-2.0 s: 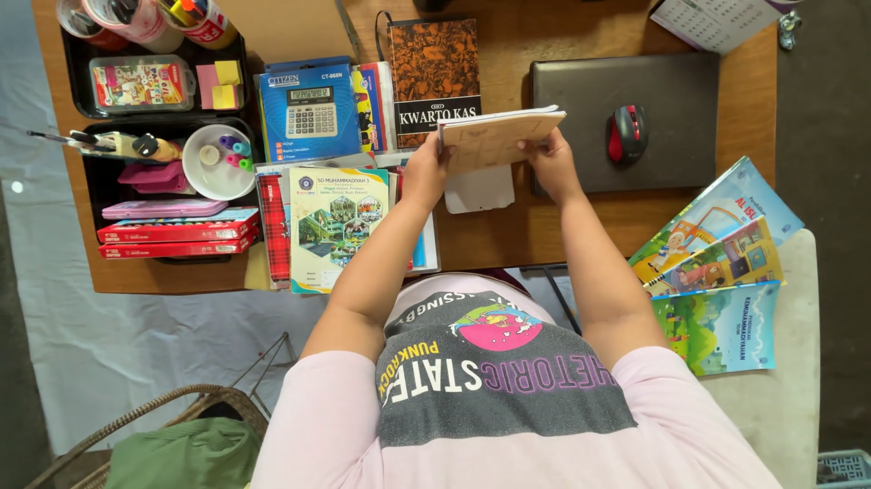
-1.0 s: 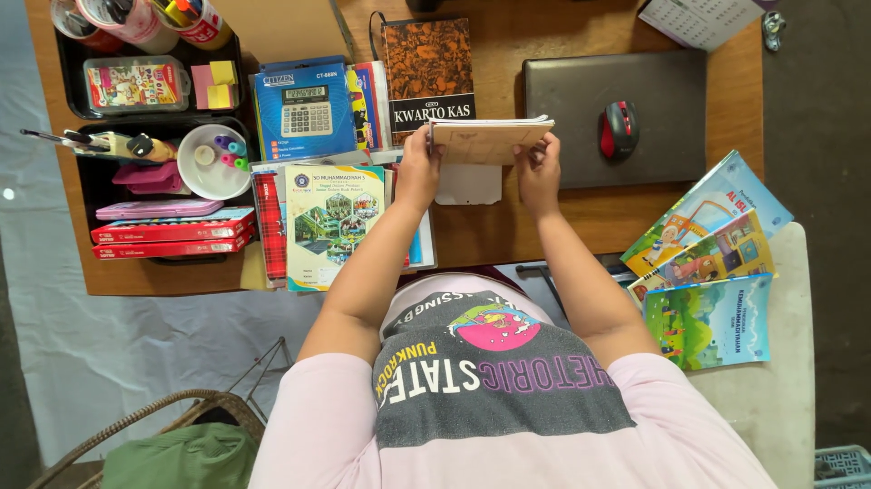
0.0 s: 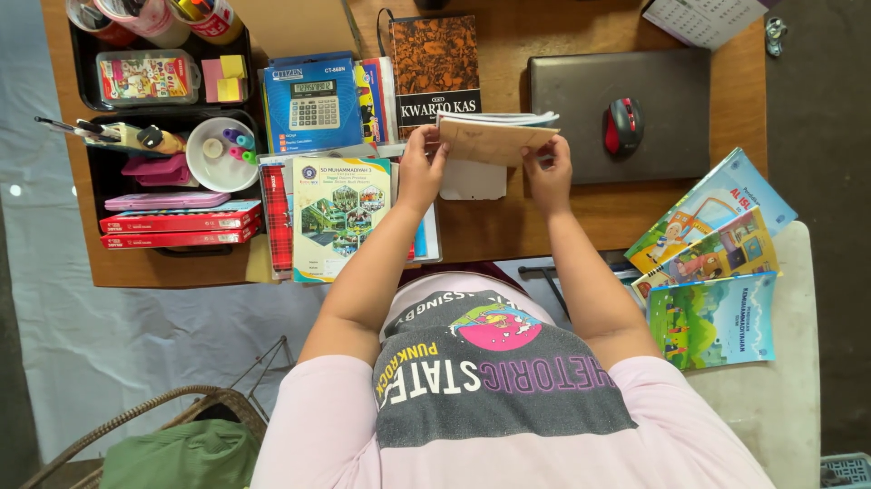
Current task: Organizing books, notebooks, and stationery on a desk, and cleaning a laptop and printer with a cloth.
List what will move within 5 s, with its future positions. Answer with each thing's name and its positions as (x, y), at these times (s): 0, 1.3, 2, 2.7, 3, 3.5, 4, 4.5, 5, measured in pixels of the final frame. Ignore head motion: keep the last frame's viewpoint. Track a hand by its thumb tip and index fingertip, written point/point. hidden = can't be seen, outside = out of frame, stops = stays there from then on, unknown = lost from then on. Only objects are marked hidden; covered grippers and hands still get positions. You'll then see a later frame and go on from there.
pale yellow school notebook with photo collage: (342, 219) (342, 219) (346, 219) (342, 214) (346, 223) (434, 199) (488, 189) (489, 150) (488, 144)
left hand: (447, 144)/(436, 131) (439, 148)/(430, 118) (354, 185)/(332, 159) (317, 207)/(286, 187) (318, 213)/(301, 202) (445, 240)/(433, 212) (449, 186)/(438, 156) (446, 150)/(438, 138) (439, 146)/(431, 125)
right hand: (520, 145)/(539, 143) (535, 134)/(549, 130) (506, 178)/(516, 164) (406, 235)/(402, 221) (403, 241)/(399, 228) (438, 250)/(436, 210) (522, 199)/(519, 183) (523, 160)/(527, 153) (528, 146)/(535, 141)

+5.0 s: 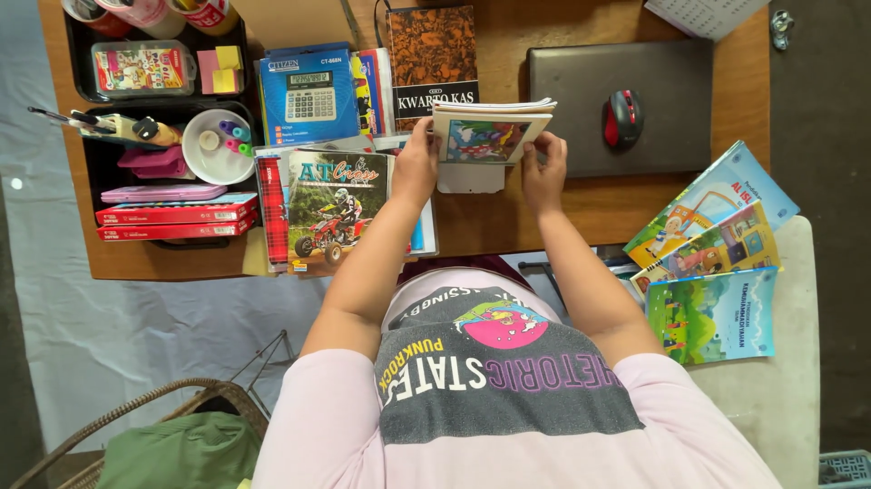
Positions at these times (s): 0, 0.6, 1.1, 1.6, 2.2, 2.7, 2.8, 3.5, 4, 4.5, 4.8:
green ATV Cross notebook: (339, 211) (339, 211) (348, 211) (372, 229) (433, 198) (488, 155) (491, 149) (486, 142) stops
black Supermoto notebook: hidden hidden hidden (331, 210) (331, 210) (331, 210) (331, 210) (331, 210) (331, 210) (349, 211) (366, 232)
left hand: (440, 140)/(432, 119) (373, 171)/(356, 146) (330, 207)/(285, 187) (357, 227)/(345, 210) (452, 213)/(431, 188) (440, 163)/(437, 153) (441, 157)/(438, 149) (435, 154)/(426, 128) (384, 171)/(376, 145) (334, 201)/(288, 175) (364, 223)/(347, 189)
right hand: (529, 140)/(537, 135) (537, 156)/(553, 146) (417, 217)/(414, 208) (388, 239)/(387, 211) (476, 225)/(459, 193) (527, 169)/(532, 149) (529, 162)/(538, 143) (526, 151)/(534, 138) (527, 158)/(547, 147) (430, 210)/(427, 203) (388, 257)/(388, 224)

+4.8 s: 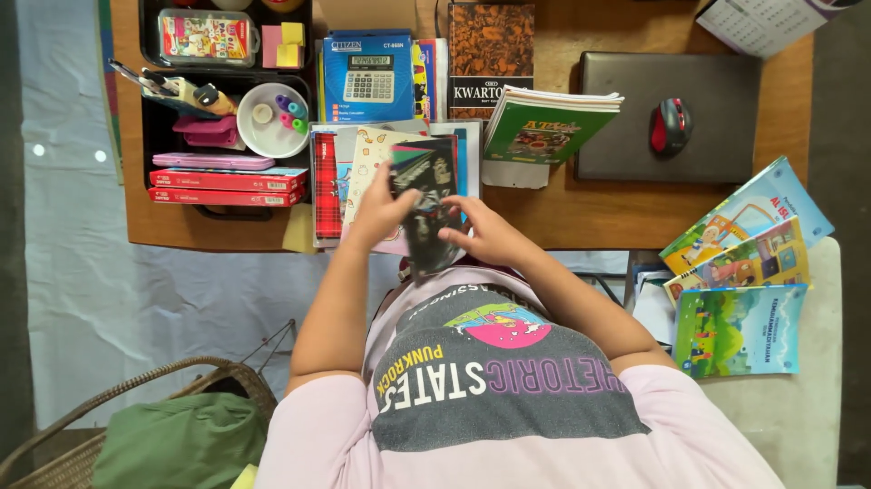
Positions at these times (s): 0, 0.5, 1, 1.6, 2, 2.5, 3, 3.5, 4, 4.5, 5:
black Supermoto notebook: (427, 204) (480, 177) (540, 155) (543, 136) (544, 133) (544, 132) (543, 134) (543, 134) (543, 134) hidden hidden
cream notebook with bunny and donut pattern: (366, 166) (366, 166) (366, 166) (366, 166) (366, 166) (366, 166) (394, 185) (390, 193) (483, 190) (562, 154) (546, 144)
left hand: (423, 196)/(408, 162) (503, 199)/(468, 135) (489, 150)/(490, 134) (496, 134)/(492, 125) (498, 130)/(492, 124) (499, 130)/(493, 94) (451, 170)/(431, 131) (439, 197)/(450, 168) (457, 214)/(479, 180) (500, 144)/(508, 125) (493, 139)/(493, 131)
right hand: (442, 232)/(443, 201) (521, 220)/(516, 195) (577, 175)/(574, 161) (574, 152)/(584, 144) (576, 150)/(586, 145) (565, 146)/(594, 114) (574, 162)/(605, 131) (524, 187)/(530, 168) (481, 210)/(483, 182) (586, 165)/(591, 156) (580, 151)/(589, 147)

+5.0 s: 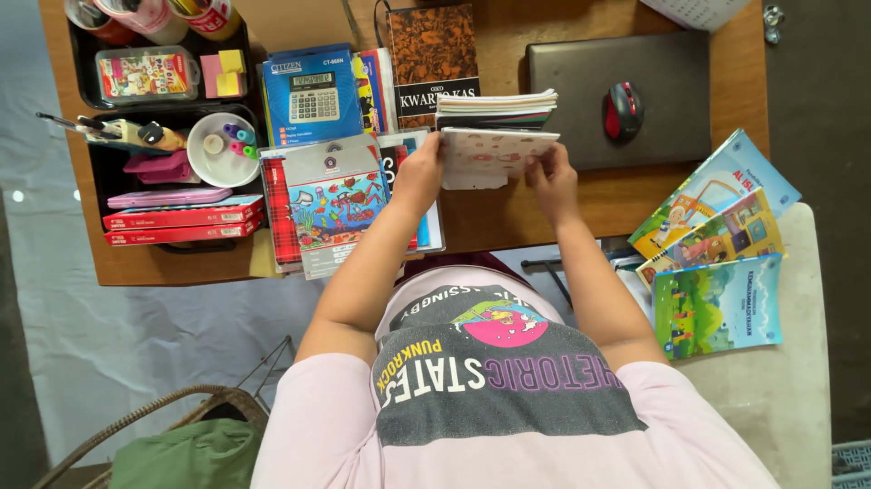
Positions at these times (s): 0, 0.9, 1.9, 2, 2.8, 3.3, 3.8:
gray notebook with blue underwater picture: (339, 204) (339, 204) (371, 215) (388, 215) (471, 164) (488, 155) (487, 151)
left hand: (442, 152)/(441, 145) (424, 157)/(417, 135) (373, 229)/(345, 195) (392, 231)/(359, 194) (430, 181)/(421, 161) (439, 162)/(439, 150) (428, 162)/(429, 155)
right hand: (530, 155)/(539, 150) (531, 149)/(550, 138) (390, 256)/(384, 217) (388, 274)/(381, 216) (521, 184)/(523, 162) (527, 163)/(530, 153) (525, 163)/(524, 156)

